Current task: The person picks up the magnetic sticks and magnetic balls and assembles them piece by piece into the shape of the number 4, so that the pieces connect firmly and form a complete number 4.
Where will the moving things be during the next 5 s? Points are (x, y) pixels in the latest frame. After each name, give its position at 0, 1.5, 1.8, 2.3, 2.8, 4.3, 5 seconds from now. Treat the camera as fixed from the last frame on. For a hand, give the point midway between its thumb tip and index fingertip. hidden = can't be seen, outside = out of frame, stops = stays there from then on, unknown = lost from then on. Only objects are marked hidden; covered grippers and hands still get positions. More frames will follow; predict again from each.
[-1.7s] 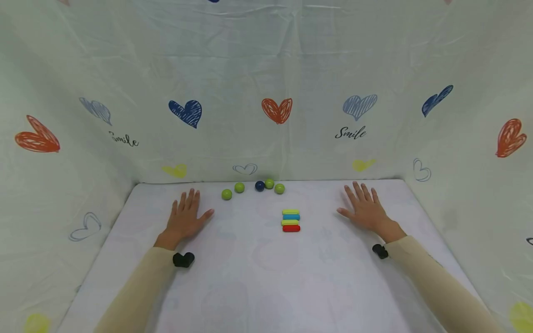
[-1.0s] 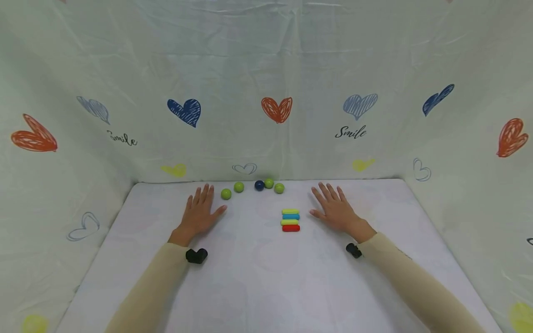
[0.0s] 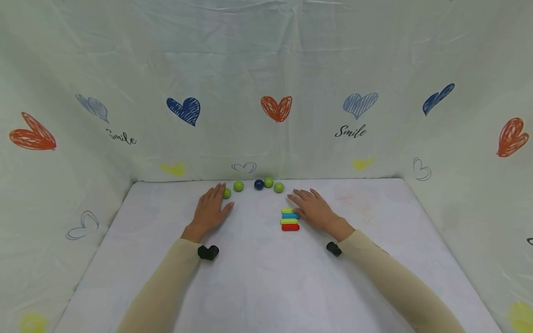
green magnetic ball: (227, 193) (229, 201) (229, 203) (236, 207) (238, 210) stops
yellow-green magnetic stick: (288, 211) (289, 209) (286, 207) (273, 208) (263, 211) (251, 214) (251, 214)
left hand: (224, 194) (225, 202) (227, 204) (232, 207) (236, 211) stops
right hand: (289, 206) (288, 210) (286, 208) (272, 210) (261, 212) (262, 203) (274, 191)

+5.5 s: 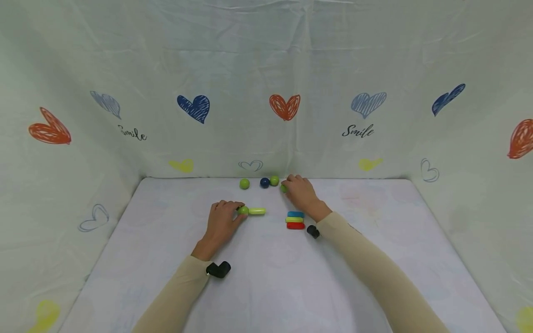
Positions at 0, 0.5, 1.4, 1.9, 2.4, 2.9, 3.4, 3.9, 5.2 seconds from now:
green magnetic ball: (284, 187) (285, 194) (276, 207) (272, 210) (269, 211) (268, 215) (262, 228) (253, 234) (244, 236)
yellow-green magnetic stick: (257, 212) (257, 212) (257, 212) (257, 212) (256, 212) (255, 213) (252, 219) (249, 222) (245, 222)
left hand: (241, 212) (241, 212) (240, 212) (240, 212) (240, 213) (239, 211) (239, 211) (240, 211) (240, 231)
right hand: (282, 189) (283, 194) (272, 209) (268, 211) (266, 212) (263, 217) (257, 230) (251, 236) (274, 218)

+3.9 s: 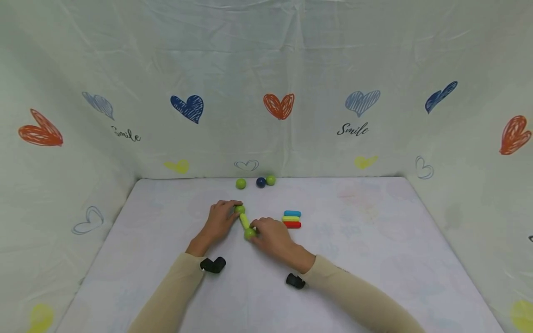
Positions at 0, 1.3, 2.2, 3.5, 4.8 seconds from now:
light blue magnetic stick: (292, 214) hidden (291, 212) (257, 231) (253, 232)
left hand: (237, 211) (236, 231) (237, 237) stops
right hand: (247, 236) (270, 217) (289, 214) (254, 234) (250, 224)

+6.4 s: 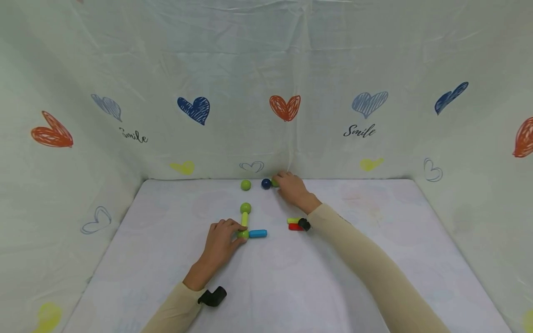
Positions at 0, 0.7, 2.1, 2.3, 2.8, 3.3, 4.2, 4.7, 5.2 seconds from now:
green magnetic ball: (275, 182) (278, 195) (273, 229) stops
right hand: (273, 185) (275, 195) (270, 232) (269, 233) (268, 234) (268, 235) (283, 223) (293, 220) (288, 219)

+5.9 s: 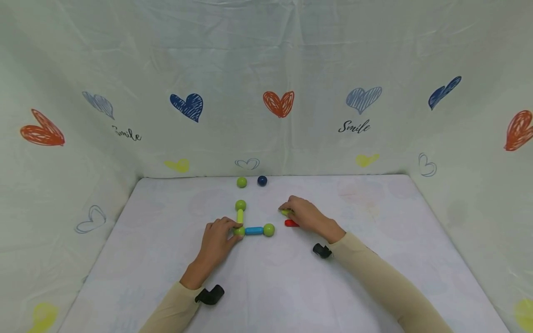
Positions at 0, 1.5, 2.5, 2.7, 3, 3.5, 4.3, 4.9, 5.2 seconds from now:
yellow-green magnetic stick: (286, 212) (272, 213) stops
left hand: (239, 234) (239, 234) (239, 234) (239, 234) (239, 234) (239, 234) (266, 231) stops
right hand: (282, 214) (268, 210) (266, 211) (266, 212) (266, 212) (265, 213) (266, 213) (269, 201) (268, 190)

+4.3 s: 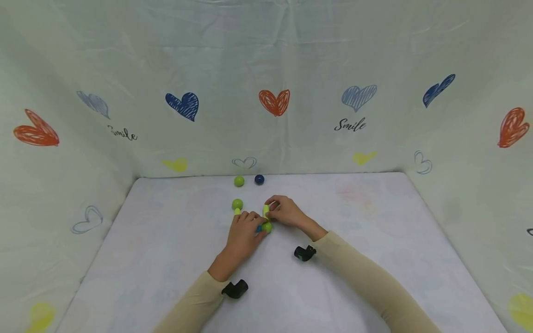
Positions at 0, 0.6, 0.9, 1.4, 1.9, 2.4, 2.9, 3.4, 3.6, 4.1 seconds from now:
dark blue magnetic ball: (259, 179) (259, 179) (259, 179) (259, 179) (259, 178) (259, 182) (264, 193) (266, 198) stops
right hand: (263, 212) (266, 200) (265, 189) (260, 180) (255, 178) (254, 184) (259, 192) (262, 197) stops

